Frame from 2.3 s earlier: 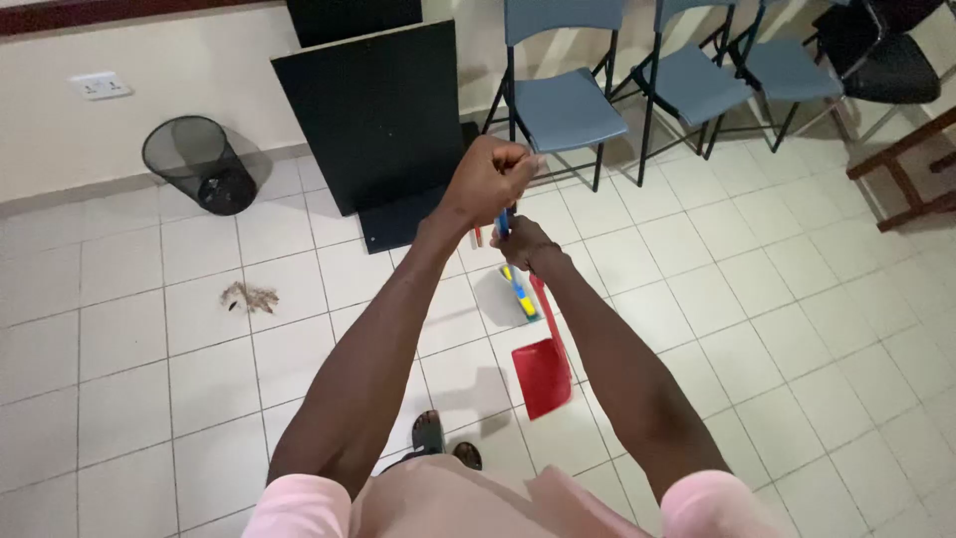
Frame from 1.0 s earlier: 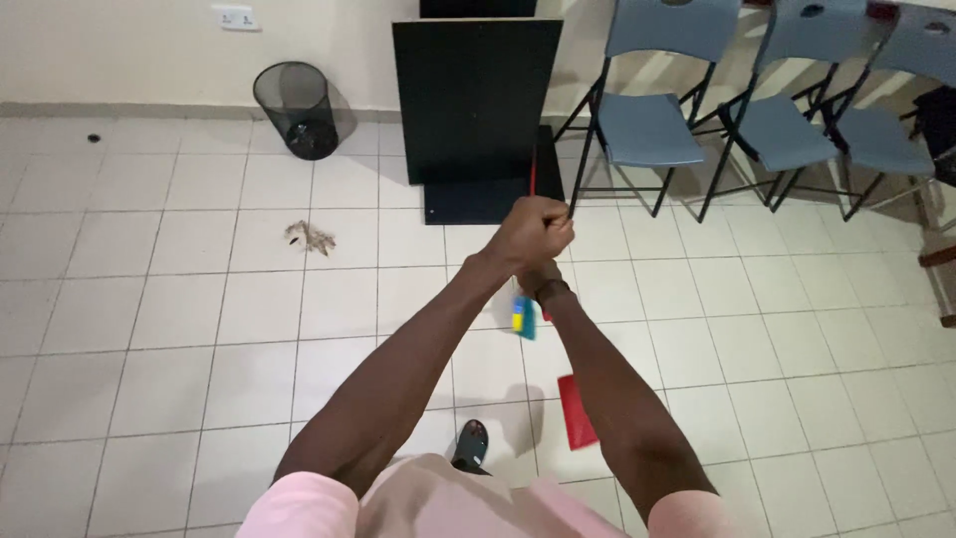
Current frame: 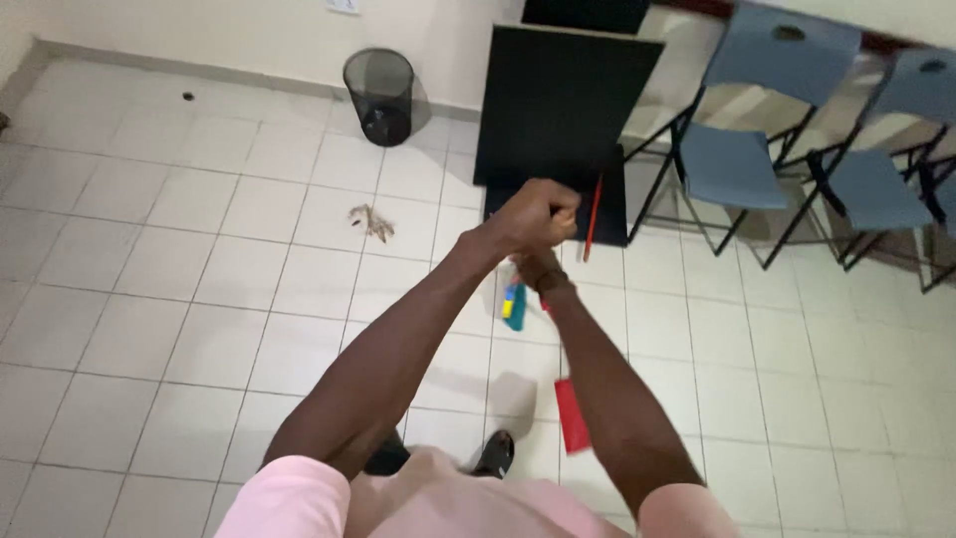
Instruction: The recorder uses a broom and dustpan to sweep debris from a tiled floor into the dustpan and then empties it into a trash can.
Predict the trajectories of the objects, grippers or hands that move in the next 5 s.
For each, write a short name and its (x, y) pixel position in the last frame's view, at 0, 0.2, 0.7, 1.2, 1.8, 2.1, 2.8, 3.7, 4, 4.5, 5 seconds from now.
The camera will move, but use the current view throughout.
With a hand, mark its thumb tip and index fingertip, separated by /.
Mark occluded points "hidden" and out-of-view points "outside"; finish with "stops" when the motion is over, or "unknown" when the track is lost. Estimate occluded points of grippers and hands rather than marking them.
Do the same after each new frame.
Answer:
blue-handled broom with yellow and teal head: (512, 299) (472, 266) (461, 257) (390, 267) (360, 247) (334, 251) hidden (251, 235) (253, 214) (309, 132) (275, 129)
red long-handled dustpan: (571, 409) (543, 405) (493, 324) (470, 374) (409, 328) (438, 350) (346, 325) (402, 300) (371, 309) (325, 282) (361, 239)
left hand: (566, 213)/(543, 207) (525, 187)/(508, 185) (521, 140)/(495, 135) (460, 190)/(440, 171) (427, 133)/(382, 135) (387, 164)/(359, 158) (332, 153)/(297, 133) (322, 130)/(306, 150) (313, 140)/(288, 160) (281, 107)/(252, 125) (283, 35)/(272, 68)
right hand: (513, 255)/(509, 228) (470, 245)/(462, 207) (469, 224)/(474, 224) (423, 224)/(431, 208) (389, 216)/(396, 215) (355, 208)/(363, 200) (310, 194)/(324, 193) (321, 195)/(324, 184) (315, 190)/(320, 185) (327, 171)/(329, 171) (375, 155)/(380, 152)

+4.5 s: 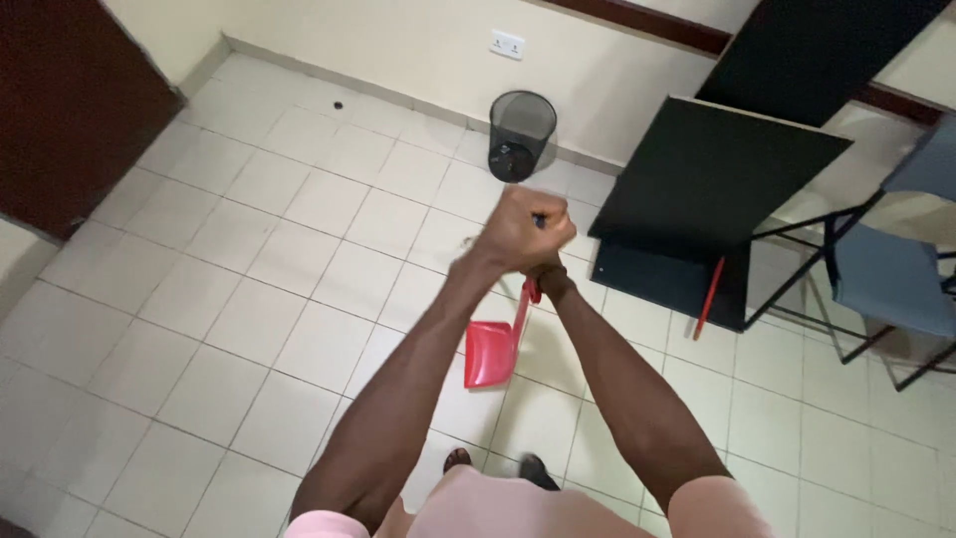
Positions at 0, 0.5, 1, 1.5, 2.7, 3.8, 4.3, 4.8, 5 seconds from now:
blue-handled broom with yellow and teal head: (539, 221) (540, 235) (564, 213) (563, 198) (555, 180) (513, 180) (516, 180) (538, 188) (552, 175)
red long-handled dustpan: (493, 350) (531, 311) (557, 305) (546, 298) (530, 270) (529, 259) (532, 260) (539, 265) (540, 264)
left hand: (568, 226)/(537, 240) (576, 151)/(552, 177) (542, 161)/(535, 164) (584, 157)/(565, 162) (551, 171)/(545, 190) (499, 167)/(502, 180) (500, 167)/(503, 182) (520, 147)/(526, 166) (528, 123)/(536, 142)
right hand: (517, 242)/(517, 241) (562, 232)/(568, 229) (607, 232)/(615, 226) (580, 244)/(589, 263) (557, 280)/(575, 268) (549, 214)/(554, 227) (536, 236)/(559, 230) (536, 228)/(556, 235) (540, 229)/(558, 233)

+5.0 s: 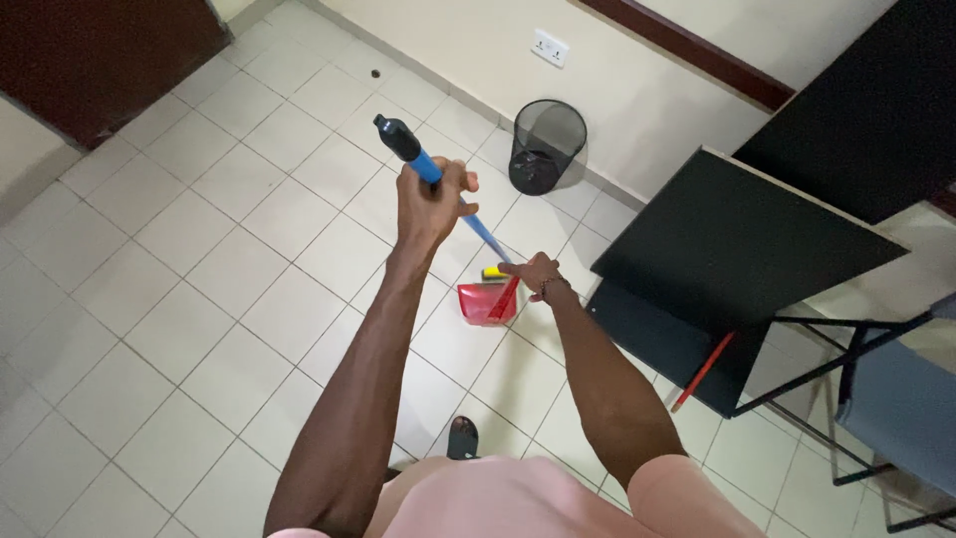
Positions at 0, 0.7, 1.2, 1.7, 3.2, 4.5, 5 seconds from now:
blue-handled broom with yellow and teal head: (478, 227) (501, 274) (479, 189) (478, 237) (501, 246) (493, 281) (473, 271)
red long-handled dustpan: (491, 303) (498, 310) (495, 302) (490, 298) (512, 322) (504, 335) (506, 341)
left hand: (460, 163)/(467, 185) (493, 184)/(486, 224) (441, 93)/(444, 150) (459, 169)/(470, 200) (514, 215)/(511, 246) (476, 203)/(480, 229) (425, 172)/(437, 221)
right hand: (499, 267)/(523, 273) (498, 265)/(524, 277) (500, 269)/(525, 274) (493, 271)/(518, 280) (512, 297)/(539, 302) (527, 305)/(548, 308) (518, 303)/(540, 306)

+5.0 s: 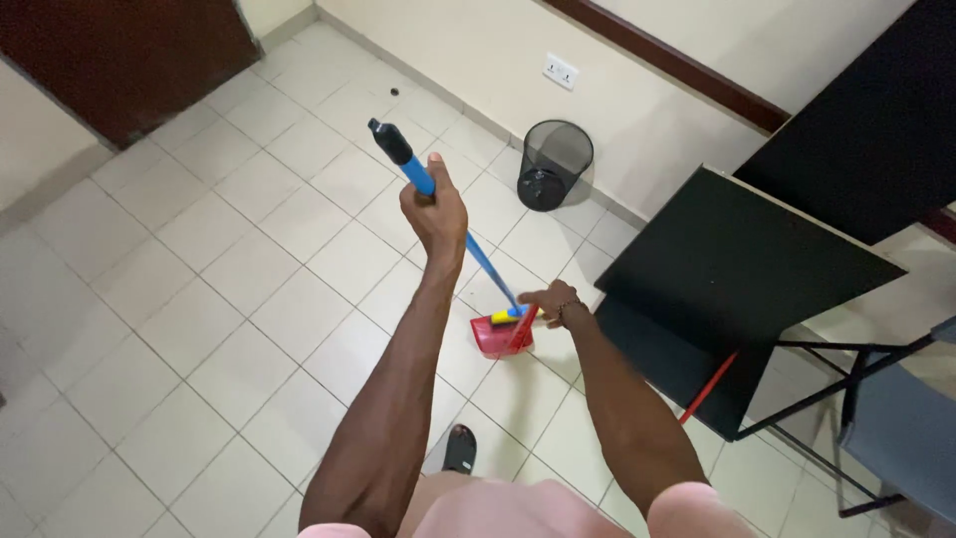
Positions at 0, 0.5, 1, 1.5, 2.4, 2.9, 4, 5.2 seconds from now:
blue-handled broom with yellow and teal head: (476, 251) (486, 279) (461, 289) (472, 296) (493, 308) (534, 335) (509, 353) (569, 369)
red long-handled dustpan: (505, 336) (497, 337) (496, 353) (513, 340) (529, 374) (535, 389) (531, 393) (543, 411)
left hand: (436, 156)/(445, 203) (467, 226)/(468, 257) (443, 236)/(448, 268) (444, 243)/(458, 265) (463, 253)/(477, 276) (536, 266)/(531, 288) (526, 291)/(506, 311) (571, 300)/(557, 326)
right hand: (518, 299)/(540, 304) (510, 321)/(541, 323) (519, 327)/(545, 342) (540, 335)/(572, 321) (557, 365)/(580, 350) (550, 365)/(582, 351) (561, 395)/(597, 390) (563, 390)/(594, 386)

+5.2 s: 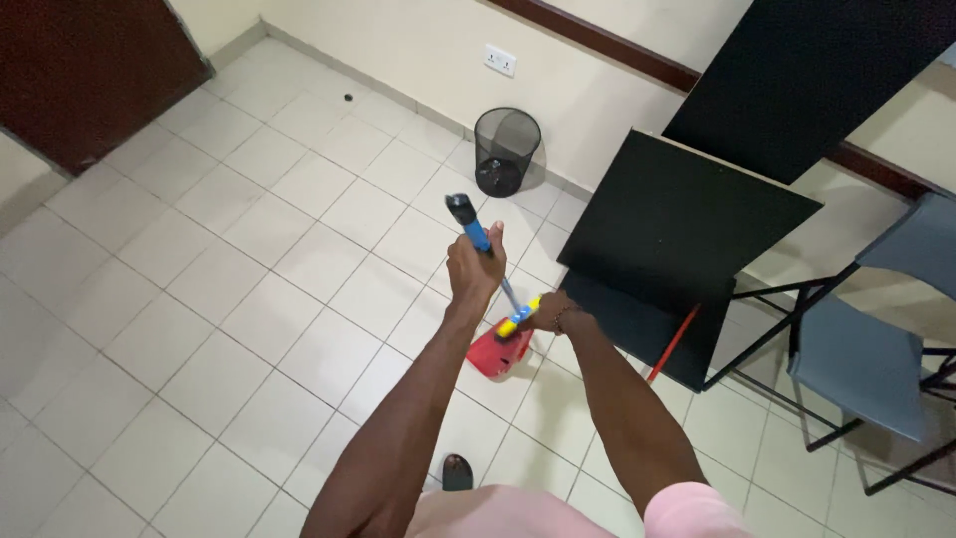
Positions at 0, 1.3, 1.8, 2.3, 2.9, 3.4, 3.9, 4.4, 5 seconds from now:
blue-handled broom with yellow and teal head: (505, 287) (504, 309) (496, 354) (509, 377) (519, 401) (456, 358) (446, 366) (484, 357) (421, 222)
red long-handled dustpan: (500, 351) (489, 377) (493, 402) (498, 408) (512, 421) (489, 406) (502, 413) (500, 414) (471, 352)
left hand: (498, 222)/(490, 250) (504, 276)/(494, 300) (497, 324)/(482, 345) (511, 319)/(506, 345) (533, 362)/(514, 381) (441, 296)/(461, 308) (513, 341)/(499, 358) (504, 340)/(507, 351) (440, 207)/(455, 219)
right hand: (516, 329)/(545, 324) (526, 366)/(560, 350) (531, 401)/(569, 386) (532, 404)/(567, 386) (536, 423)/(577, 411) (530, 404)/(561, 394) (530, 425)/(569, 409) (510, 395)/(545, 397) (522, 302)/(551, 302)

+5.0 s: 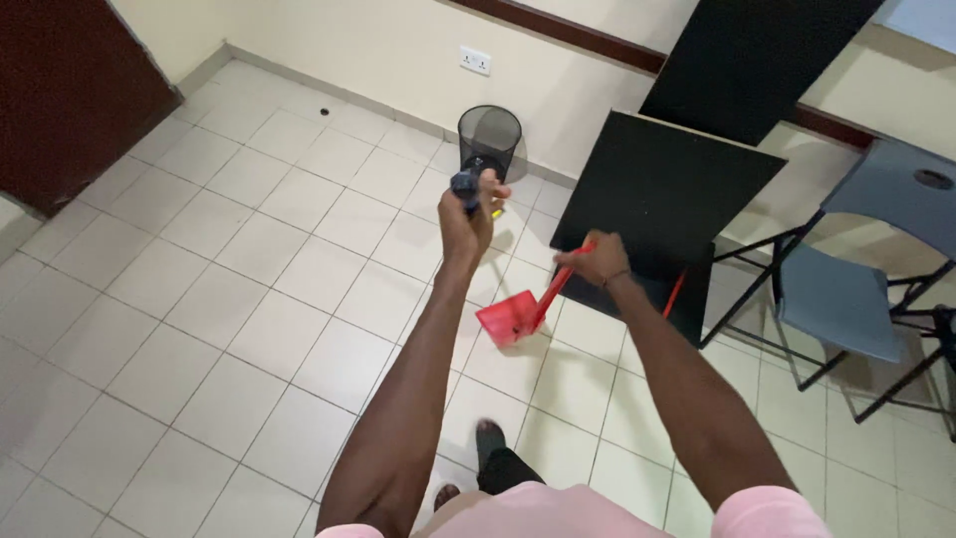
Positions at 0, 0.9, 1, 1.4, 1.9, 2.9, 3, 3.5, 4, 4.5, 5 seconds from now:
blue-handled broom with yellow and teal head: (472, 191) (441, 173) (434, 171) (427, 156) (437, 155) (448, 143) (450, 140) (450, 140) (463, 145) (462, 153) (462, 154)
red long-handled dustpan: (512, 318) (515, 11) (508, 17) (486, 52) (491, 77) (495, 90) (497, 85) (504, 86) (502, 65) (508, 63) (500, 67)
left hand: (492, 173)/(501, 186) (443, 126)/(444, 149) (434, 124)/(434, 150) (423, 113)/(429, 141) (437, 115)/(441, 140) (447, 107)/(446, 134) (449, 106)/(447, 132) (449, 105)/(452, 130) (466, 107)/(465, 133) (468, 118)/(467, 143) (477, 124)/(473, 149)
right hand: (556, 265)/(581, 262) (540, 68)/(541, 35) (538, 77)/(539, 50) (548, 113)/(551, 92) (543, 134)/(543, 117) (525, 132)/(523, 155) (526, 126)/(518, 148) (515, 169)/(521, 177) (539, 203)/(554, 199) (547, 211)/(567, 207) (561, 152)/(564, 165)

